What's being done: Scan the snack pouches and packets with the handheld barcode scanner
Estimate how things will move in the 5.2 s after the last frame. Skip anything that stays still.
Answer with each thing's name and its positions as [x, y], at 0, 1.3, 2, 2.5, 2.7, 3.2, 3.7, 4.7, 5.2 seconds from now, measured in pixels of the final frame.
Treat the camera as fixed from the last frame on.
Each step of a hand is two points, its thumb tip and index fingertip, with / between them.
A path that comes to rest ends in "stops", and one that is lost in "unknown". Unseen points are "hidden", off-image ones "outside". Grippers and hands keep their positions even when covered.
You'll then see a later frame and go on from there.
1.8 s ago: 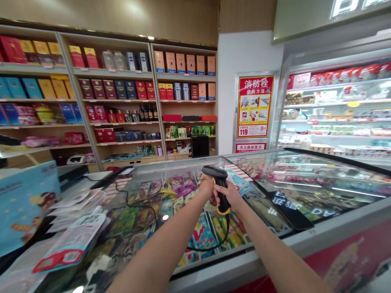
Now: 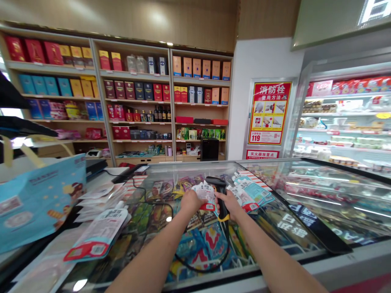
black and yellow barcode scanner: [220, 193] [218, 200] [191, 201] [148, 215] [148, 217] [157, 218] [160, 214] [176, 201] [228, 187]
red and white spout pouch: [205, 196] [188, 181] [167, 185] [110, 213] [109, 220] [132, 229] [131, 222] [118, 231] [118, 231]
light blue spout pouch: hidden [202, 198] [202, 198] [202, 198] [202, 198] [202, 198] [202, 198] [202, 198] [206, 190]
left hand: [205, 201]/[197, 197] [188, 183]/[186, 181] [167, 188]/[165, 185] [107, 212]/[104, 205] [103, 224]/[103, 208] [116, 248]/[123, 221] [105, 242]/[119, 217] [157, 206]/[154, 200] [210, 196]/[196, 187]
right hand: [213, 192]/[216, 194] [211, 202]/[214, 201] [181, 204]/[188, 205] [135, 220]/[145, 216] [133, 224]/[144, 218] [144, 223]/[152, 221] [149, 217]/[156, 217] [165, 200]/[171, 204] [220, 186]/[223, 189]

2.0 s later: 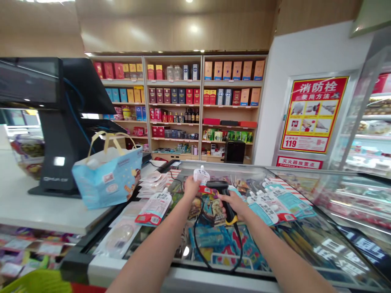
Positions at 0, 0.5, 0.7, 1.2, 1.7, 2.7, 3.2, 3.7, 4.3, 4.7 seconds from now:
black and yellow barcode scanner: [224, 196] [189, 200] [189, 202] [195, 205] [198, 201] [210, 193] [260, 190] [259, 193] [260, 196] [259, 198]
red and white spout pouch: [201, 179] [159, 194] [160, 199] [175, 209] [174, 204] [168, 209] stops
light blue spout pouch: [232, 196] [232, 196] [232, 196] [232, 196] [232, 196] [232, 196] [235, 189] [235, 182] [234, 175] [234, 176]
left hand: [200, 181]/[198, 179] [157, 193]/[155, 187] [156, 201]/[156, 189] [163, 221]/[167, 202] [156, 214]/[164, 198] [192, 195]/[189, 190] [238, 196]/[224, 185] [227, 182]/[227, 183] [229, 179]/[228, 179] [228, 179]/[228, 178]
right hand: [216, 196]/[220, 199] [181, 202]/[186, 201] [180, 205]/[185, 202] [187, 206]/[191, 206] [190, 202]/[194, 203] [203, 191]/[207, 195] [251, 187]/[254, 191] [252, 192]/[255, 194] [251, 196]/[257, 200] [251, 197]/[255, 199]

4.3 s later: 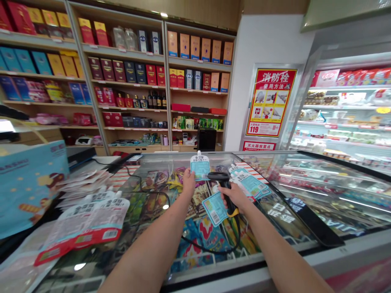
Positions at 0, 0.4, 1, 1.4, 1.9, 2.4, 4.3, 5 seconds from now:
black and yellow barcode scanner: [224, 187] [224, 188] [179, 200] [129, 220] [140, 219] [223, 195] [208, 201] [126, 218]
light blue spout pouch: [200, 167] [200, 168] [149, 183] [89, 208] [94, 219] [88, 229] stops
light blue spout pouch: [216, 208] [216, 208] [216, 208] [216, 208] [216, 208] [213, 203] [181, 178] [100, 214]
left hand: [195, 171]/[194, 171] [194, 172]/[194, 171] [138, 187]/[141, 185] [71, 215]/[77, 202] [96, 210]/[106, 193] [214, 208]/[212, 196] [174, 179]/[176, 179] [76, 215]/[80, 197]
right hand: [215, 188]/[221, 191] [215, 189]/[219, 190] [170, 197]/[175, 204] [115, 223]/[120, 226] [127, 221]/[132, 225] [214, 192]/[218, 198] [197, 201]/[204, 203] [111, 223]/[119, 221]

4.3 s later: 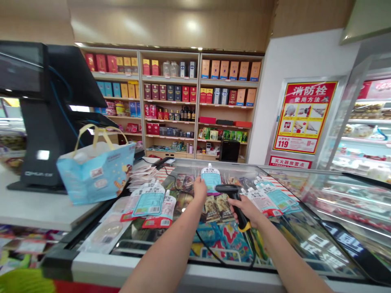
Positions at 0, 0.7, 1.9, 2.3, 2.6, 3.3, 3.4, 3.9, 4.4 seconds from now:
black and yellow barcode scanner: [235, 202] [173, 201] [285, 203] [271, 191] [266, 203] [264, 205] [265, 205] [256, 205] [197, 195]
light blue spout pouch: [211, 179] [152, 196] [150, 191] stops
red and white spout pouch: [259, 200] [259, 200] [252, 195] [255, 193] [238, 178] [237, 178] [238, 178] [229, 177] [165, 183]
left hand: [204, 180]/[206, 180] [140, 193]/[142, 182] [267, 211]/[254, 191] [244, 189]/[244, 190] [227, 184]/[226, 179] [234, 188]/[227, 176] [234, 188]/[227, 176] [228, 185]/[221, 177] [167, 189]/[163, 182]
right hand: [226, 200]/[231, 203] [164, 202]/[169, 202] [273, 198]/[276, 203] [263, 187]/[266, 190] [256, 198]/[260, 200] [256, 204]/[261, 207] [256, 203]/[261, 208] [248, 201]/[251, 206] [189, 195]/[195, 196]

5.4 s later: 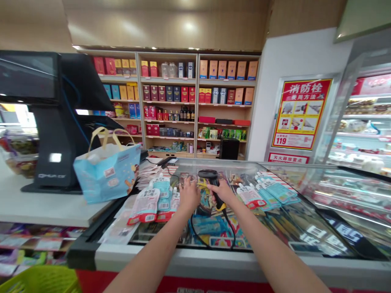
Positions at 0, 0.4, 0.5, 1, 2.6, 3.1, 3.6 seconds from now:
black and yellow barcode scanner: [214, 186] [259, 189] [265, 189] [268, 189] [257, 192] [218, 190] [175, 195]
red and white spout pouch: [250, 196] [246, 193] [249, 191] [244, 186] [229, 178] [192, 182] [149, 189]
left hand: [199, 190]/[199, 185] [247, 194]/[238, 192] [248, 190]/[240, 190] [238, 179]/[236, 178] [222, 172]/[221, 173] [185, 175]/[184, 174] [143, 180]/[142, 180]
right hand: [205, 186]/[211, 187] [250, 186]/[255, 189] [255, 186]/[260, 188] [260, 186]/[263, 189] [250, 189]/[253, 193] [210, 189]/[215, 191] [165, 198]/[171, 196]

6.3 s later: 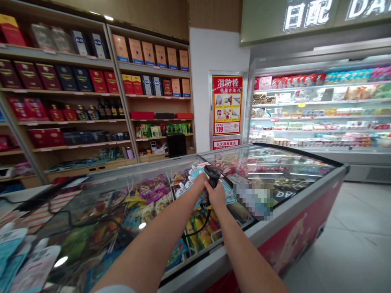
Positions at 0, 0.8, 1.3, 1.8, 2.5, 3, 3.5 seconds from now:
black and yellow barcode scanner: [213, 176] [201, 191] [196, 198] [196, 198] [164, 207] [68, 243] [73, 241]
light blue spout pouch: [197, 174] [172, 187] [170, 182] [171, 182] [138, 196] [90, 216] outside
left hand: [208, 178]/[208, 179] [164, 179]/[162, 180] [161, 172]/[161, 173] [163, 173]/[161, 175] [128, 185]/[125, 190] unknown
right hand: [205, 182]/[206, 181] [193, 194]/[197, 192] [190, 201]/[194, 199] [190, 200]/[193, 200] [152, 208]/[160, 209] [40, 256]/[68, 243] [47, 252]/[73, 241]

